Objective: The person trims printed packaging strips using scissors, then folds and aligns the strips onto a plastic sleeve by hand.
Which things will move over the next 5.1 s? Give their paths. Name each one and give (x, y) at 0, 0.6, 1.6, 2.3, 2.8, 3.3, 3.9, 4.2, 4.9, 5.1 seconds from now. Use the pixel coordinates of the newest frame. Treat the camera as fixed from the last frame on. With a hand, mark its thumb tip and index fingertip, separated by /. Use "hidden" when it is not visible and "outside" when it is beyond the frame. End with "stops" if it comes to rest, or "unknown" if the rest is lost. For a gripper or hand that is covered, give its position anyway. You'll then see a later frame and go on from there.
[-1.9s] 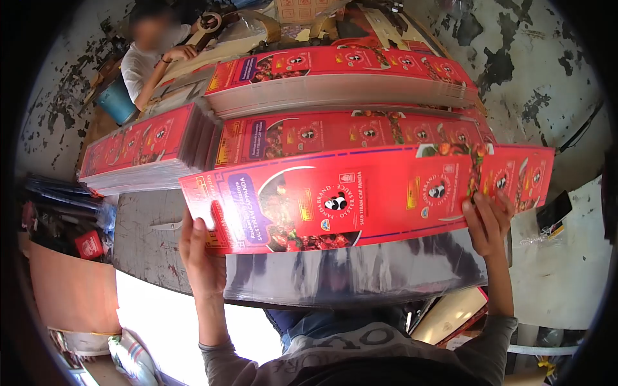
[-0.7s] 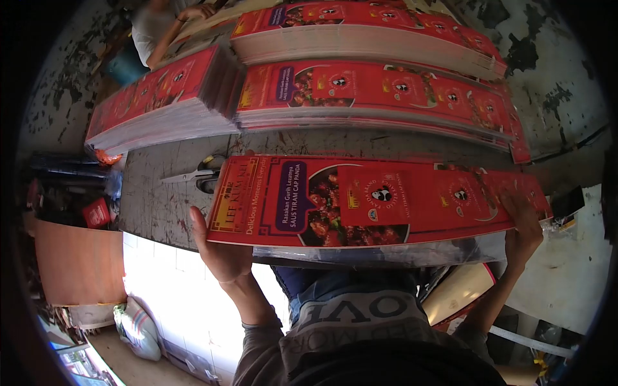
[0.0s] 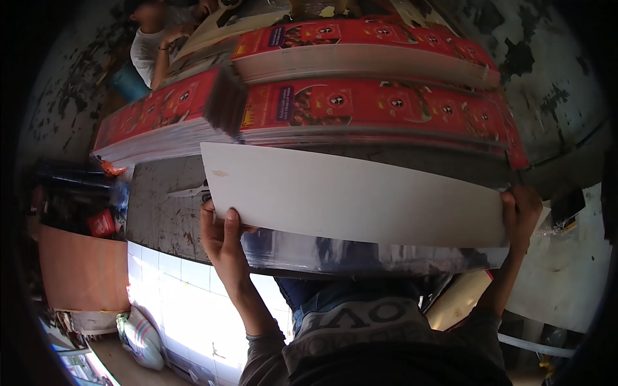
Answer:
red printed packaging strip: (375, 200) (393, 217) (411, 225) (429, 144) (342, 117) (321, 142) (293, 124) (245, 110) (282, 126) (364, 163)
clear plastic sleeve: (381, 257) (381, 257) (381, 257) (381, 257) (381, 257) (381, 257) (381, 257) (381, 257) (391, 248) (392, 247)
left hand: (230, 209)/(228, 201) (228, 217)/(208, 186) (263, 222)/(243, 192) (299, 210)/(281, 181) (285, 218)/(287, 208) (301, 215)/(304, 198) (297, 211)/(299, 202) (289, 208)/(291, 199) (286, 209)/(285, 202) (288, 204)/(279, 196)
right hand: (499, 191)/(510, 199) (463, 261)/(475, 234) (447, 230)/(466, 194) (492, 155)/(507, 143) (376, 102)/(404, 79) (320, 119)/(346, 97) (284, 101)/(310, 84) (236, 89)/(263, 70) (279, 101)/(302, 88) (372, 152)/(390, 140)

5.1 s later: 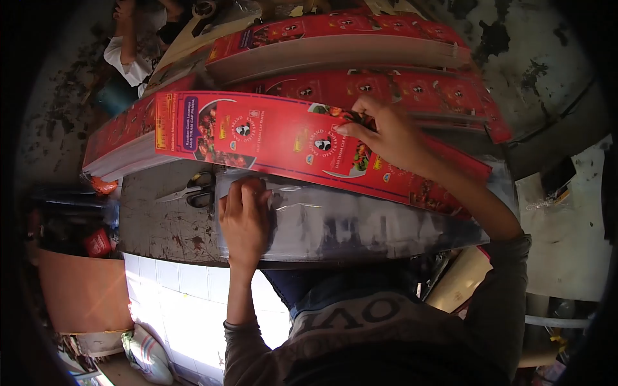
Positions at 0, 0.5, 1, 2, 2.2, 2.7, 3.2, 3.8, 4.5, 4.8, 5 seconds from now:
red printed packaging strip: (333, 145) (411, 168) (407, 158) (403, 197) (402, 184) (392, 176) (358, 172) (354, 184) (356, 188) stops
clear plastic sleeve: (367, 222) (362, 220) (361, 216) (400, 199) (405, 191) (391, 180) (358, 179) (361, 193) stops
left hand: (265, 194)/(255, 186) (260, 188)/(250, 186) (257, 198)/(245, 184) (245, 193)/(247, 181) (215, 187)/(220, 175) (209, 201)/(204, 181) (210, 164)/(216, 152) (199, 184)/(206, 154) (228, 176)/(223, 171) (224, 175)/(221, 171) (224, 172)/(221, 170)
right hand: (339, 133)/(357, 120) (451, 173)/(460, 153) (451, 167)/(456, 136) (446, 189)/(443, 161) (441, 173)/(438, 147) (485, 153)/(484, 130) (488, 160)/(490, 138) (490, 160)/(496, 148) (484, 165)/(488, 150) stops

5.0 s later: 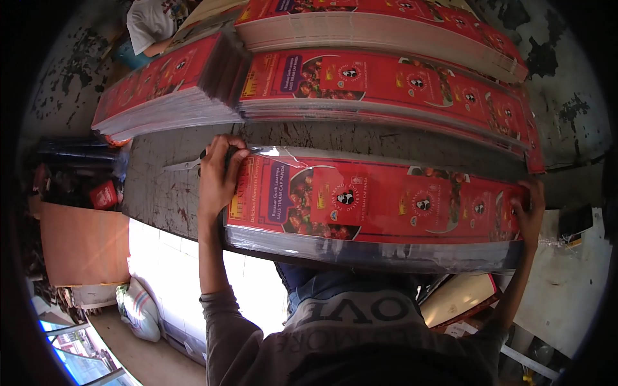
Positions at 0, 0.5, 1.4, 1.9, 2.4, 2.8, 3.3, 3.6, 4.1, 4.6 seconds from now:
red printed packaging strip: (389, 200) (389, 199) (388, 200) (391, 205) (393, 203) (393, 203) (392, 206) (424, 147) (396, 74) (397, 74)
clear plastic sleeve: (388, 198) (387, 197) (387, 198) (391, 203) (393, 201) (393, 200) (392, 202) (424, 143) (396, 72) (398, 73)
left hand: (243, 150)/(239, 148) (203, 141)/(223, 139) (220, 160)/(226, 160) (220, 159)/(227, 156) (258, 160)/(255, 143) (256, 157)/(248, 153) (253, 154)/(246, 151) (231, 79)/(222, 73) (321, 113)/(321, 75) (320, 109)/(318, 69)
right hand: (513, 199)/(522, 183) (514, 197)/(519, 182) (503, 203)/(519, 182) (501, 203)/(518, 186) (503, 203)/(521, 191) (507, 195)/(525, 193) (508, 194)/(525, 196) (554, 144)/(561, 155) (492, 95)/(503, 88) (500, 96)/(511, 91)

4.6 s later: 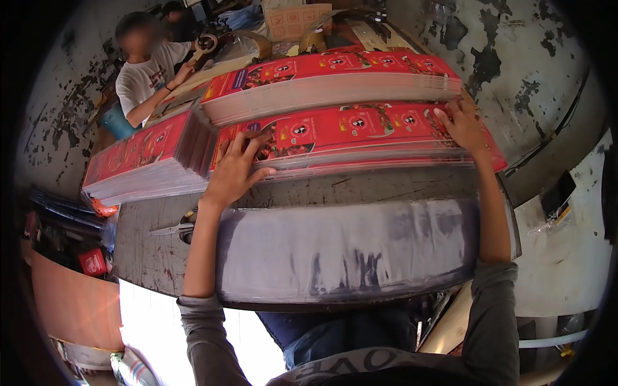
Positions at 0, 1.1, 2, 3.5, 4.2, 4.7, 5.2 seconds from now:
red printed packaging strip: (314, 66) (314, 66) (314, 66) (301, 71) (391, 141) (325, 125) (316, 150)
left hand: (273, 170)/(268, 136) (274, 170)/(267, 135) (275, 170)/(262, 132) (200, 136)/(230, 116) (208, 137)/(235, 131) (130, 148)/(147, 138) (135, 161)/(148, 153)
right hand: (438, 114)/(449, 105) (358, 116)/(366, 103) (354, 104)/(365, 101) (452, 131)/(427, 108) (421, 155)/(402, 147) (459, 144)/(474, 93) (478, 122)/(462, 113)

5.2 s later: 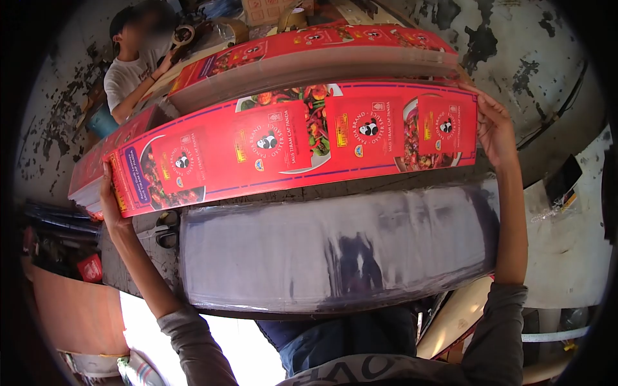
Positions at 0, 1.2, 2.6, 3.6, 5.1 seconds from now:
red printed packaging strip: (290, 135) (288, 139) (321, 174) (354, 107) (217, 192)
left hand: (105, 165)/(119, 156) (115, 163)/(128, 145) (163, 171)/(179, 169) (230, 246)/(205, 205) (226, 247)/(212, 226)
right hand: (481, 97)/(461, 87) (502, 102)/(488, 87) (496, 106)/(486, 110) (437, 106)/(456, 94) (218, 165)/(250, 150)

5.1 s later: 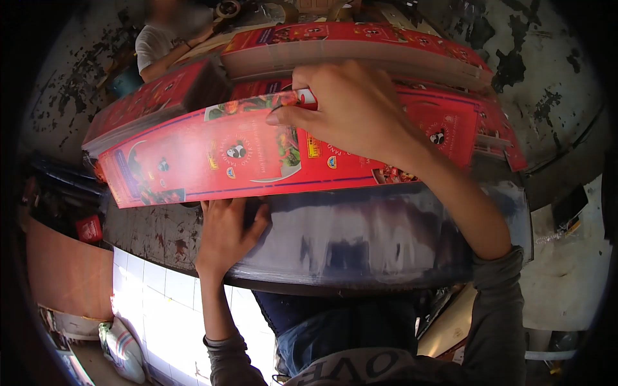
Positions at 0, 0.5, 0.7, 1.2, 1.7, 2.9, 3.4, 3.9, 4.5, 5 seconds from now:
red printed packaging strip: (275, 147) (275, 150) (276, 151) (283, 146) (202, 70) (393, 165) (386, 165) (385, 170) (369, 172) (394, 175)
clear plastic sleeve: (377, 234) (377, 234) (377, 234) (377, 232) (374, 232) (333, 232) (342, 232) (333, 229) (353, 238) (344, 238)
left hand: (263, 210)/(252, 187) (264, 213)/(254, 186) (262, 214)/(254, 189) (263, 218)/(261, 201) (259, 238)/(259, 228) (216, 192)/(209, 175) (214, 188)/(205, 176) (211, 186)/(205, 179) (221, 188)/(210, 180) (218, 184)/(211, 181)
right hand: (288, 117)/(321, 111) (288, 122)/(323, 117) (288, 122)/(322, 116) (292, 115)/(322, 101) (220, 33)/(257, 38) (459, 175)/(469, 167) (450, 169)/(459, 162) (451, 174)/(457, 164) (444, 178)/(454, 169) (463, 175)/(470, 166)

